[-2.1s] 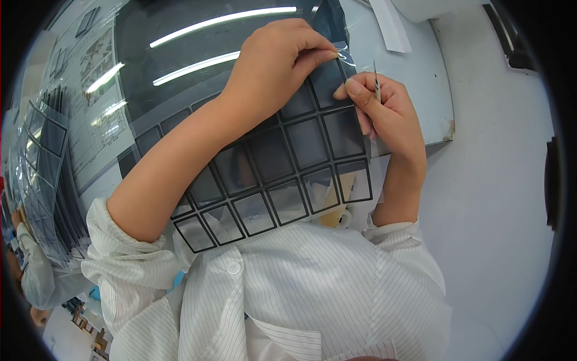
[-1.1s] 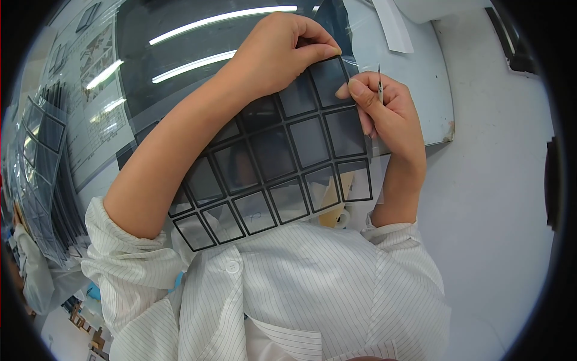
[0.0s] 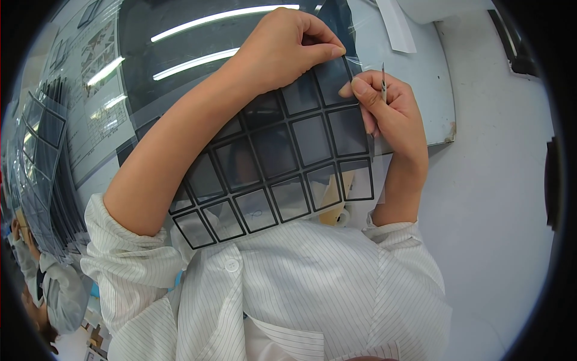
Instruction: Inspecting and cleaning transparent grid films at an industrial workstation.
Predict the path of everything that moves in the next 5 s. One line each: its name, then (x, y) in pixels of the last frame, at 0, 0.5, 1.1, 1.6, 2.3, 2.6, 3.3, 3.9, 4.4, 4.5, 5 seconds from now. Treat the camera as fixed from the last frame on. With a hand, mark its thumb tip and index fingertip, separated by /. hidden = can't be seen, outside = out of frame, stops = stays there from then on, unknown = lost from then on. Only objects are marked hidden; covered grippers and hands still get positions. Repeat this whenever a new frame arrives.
transparent film with full black grid: (267, 153) (267, 154) (268, 154) (268, 154) (253, 155) (261, 153) (275, 154) (263, 160) (249, 156) stops
small metal blade: (384, 84) (385, 84) (384, 85) (385, 85) (385, 75) (398, 75) (428, 80) (420, 87) (401, 90) (396, 90) (392, 84)
left hand: (338, 54)/(332, 49) (341, 53)/(332, 49) (341, 54)/(331, 50) (342, 48)/(333, 50) (163, 250)/(157, 261) (176, 222)/(189, 232) (174, 222)/(189, 233) (164, 223)/(178, 233) (146, 216)/(160, 226) (140, 213)/(154, 224) (138, 211)/(154, 223)
right hand: (356, 79)/(346, 95) (357, 78)/(347, 95) (357, 80)/(348, 95) (357, 80)/(348, 95) (355, 71)/(344, 93) (374, 73)/(367, 90) (399, 76)/(389, 84) (388, 81)/(381, 102) (374, 82)/(375, 113) (369, 82)/(371, 112) (366, 80)/(370, 109)

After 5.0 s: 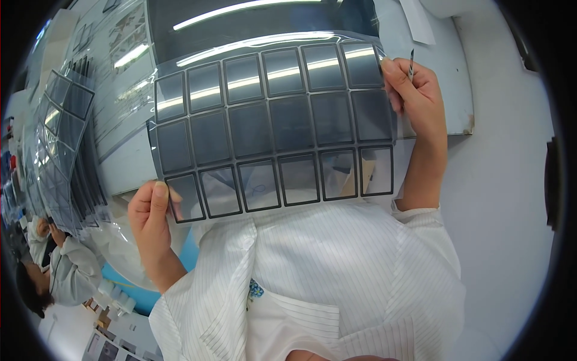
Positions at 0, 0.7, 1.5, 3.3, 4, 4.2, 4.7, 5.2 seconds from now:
transparent film with full black grid: (272, 127) (279, 125) (291, 119) (286, 110) (278, 115) stops
small metal blade: (411, 65) (424, 61) (437, 58) (435, 45) (427, 44) (425, 44) (415, 44) (415, 48)
left hand: (157, 185)/(172, 198) (167, 186)/(184, 198) (181, 184)/(196, 196) (176, 162)/(188, 190) (170, 164)/(182, 194) (168, 165)/(179, 195) (163, 165)/(171, 195) (163, 166)/(173, 194)
right hand: (385, 60)/(391, 90) (396, 56)/(399, 84) (410, 56)/(398, 57) (406, 44)/(398, 51) (396, 42)/(400, 67) (395, 42)/(398, 66) (388, 43)/(393, 68) (390, 38)/(392, 72)

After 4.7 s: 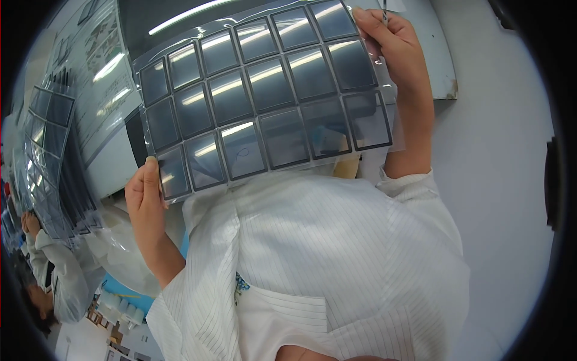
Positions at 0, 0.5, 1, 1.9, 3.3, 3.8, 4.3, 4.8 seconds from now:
transparent film with full black grid: (252, 88) (252, 90) (250, 91) (250, 90) (250, 91) (249, 92) (248, 94) (297, 40)
small metal blade: (385, 11) (385, 14) (385, 13) (385, 11) (386, 14) (380, 16) (373, 16) hidden
left hand: (148, 159)/(159, 188) (148, 159)/(160, 187) (149, 159)/(160, 186) (149, 161)/(161, 187) (150, 159)/(162, 185) (144, 163)/(161, 181) (154, 166)/(167, 191) (203, 91)/(204, 123)
right hand: (358, 13)/(366, 36) (359, 8)/(365, 39) (359, 9)/(365, 39) (358, 9)/(365, 37) (360, 11)/(367, 41) (355, 13)/(361, 41) (344, 16)/(350, 39) outside/(379, 6)

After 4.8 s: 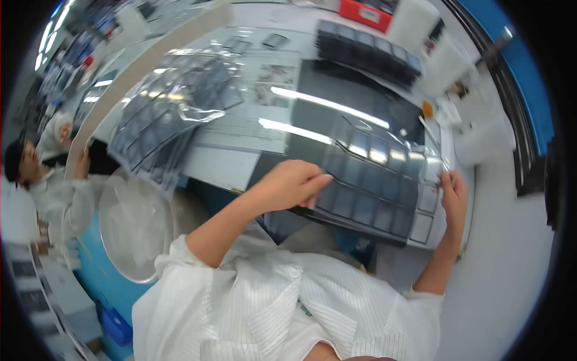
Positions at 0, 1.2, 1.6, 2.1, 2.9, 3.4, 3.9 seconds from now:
transparent film with full black grid: (383, 180) (403, 187) stops
transparent grid film with missing cells: (171, 99) (305, 153) (324, 162) (313, 155) (311, 148) (303, 130) (316, 137)
small metal blade: hidden (382, 121) (400, 155) (386, 117) (385, 111) (375, 97) (391, 115)
left hand: (327, 179)/(312, 197) (329, 182)/(333, 148) (267, 147)/(235, 115) (367, 265)/(383, 256) (388, 221)/(388, 187) (388, 205)/(380, 167) (311, 185)/(320, 171)
right hand: (444, 171)/(439, 175) (367, 118)/(353, 132) (381, 149)/(376, 152) (366, 119)/(364, 129) (363, 111)/(357, 122) (355, 97)/(348, 106) (369, 115)/(362, 121)

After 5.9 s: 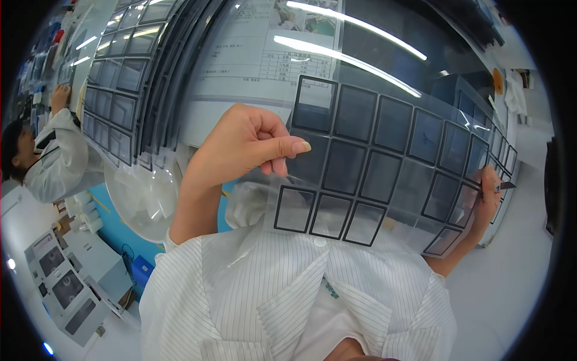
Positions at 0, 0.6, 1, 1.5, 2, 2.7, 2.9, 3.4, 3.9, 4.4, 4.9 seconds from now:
transparent grid film with missing cells: (397, 176) (397, 175) (391, 166) (390, 165) (390, 167) (387, 166) (388, 166) (380, 165) (381, 160) (377, 161) (377, 146)
small metal blade: (505, 186) (504, 186) (499, 185) (496, 183) (496, 183) (493, 185) (494, 185) (491, 181) stops
left hand: (301, 146)/(287, 153) (303, 137)/(292, 147) (301, 128)/(290, 120) (297, 132)/(307, 109) (300, 134)/(300, 109) (322, 145)/(337, 126) (325, 143)/(342, 121) (320, 139)/(337, 122) (355, 149)/(374, 130) (340, 169)/(348, 141) (311, 194)/(341, 179)
right hand: (487, 170)/(480, 178) (486, 169)/(480, 181) (484, 165)/(476, 177) (481, 161)/(471, 178) (480, 165)/(471, 179) (480, 165)/(470, 179) (479, 165)/(468, 180) (476, 160)/(468, 179) (477, 158)/(469, 177) (475, 160)/(466, 178) (472, 155)/(460, 166)

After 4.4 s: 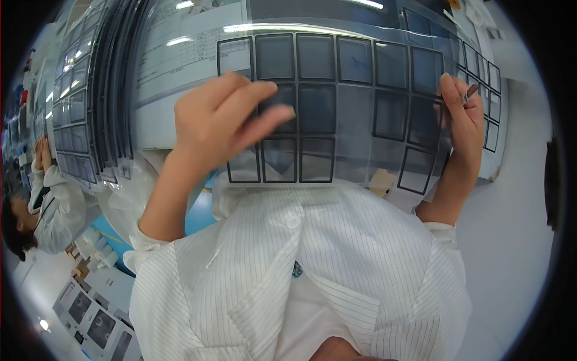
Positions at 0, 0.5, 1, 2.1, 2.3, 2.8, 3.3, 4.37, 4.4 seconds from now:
transparent grid film with missing cells: (336, 110) (324, 92) (312, 80) (304, 86) stops
small metal blade: (470, 93) (468, 86) outside outside outside outside outside hidden hidden
white wiping cloth: (478, 13) (478, 13) (478, 13) (345, 80) (358, 125) (405, 90) (327, 63) stops
left hand: (282, 126)/(276, 93) (263, 161)/(286, 136) (255, 163)/(265, 124) (333, 152)/(341, 137) (327, 175)/(345, 163) (280, 137)/(277, 123) (278, 121)/(281, 101) stops
right hand: (444, 74)/(442, 99) (437, 67)/(429, 86) (422, 0)/outside (367, 131)/(371, 110) (345, 163)/(346, 127) (369, 55)/(385, 60) (304, 57)/(287, 49) (283, 55)/(275, 50) (286, 55)/(278, 50)

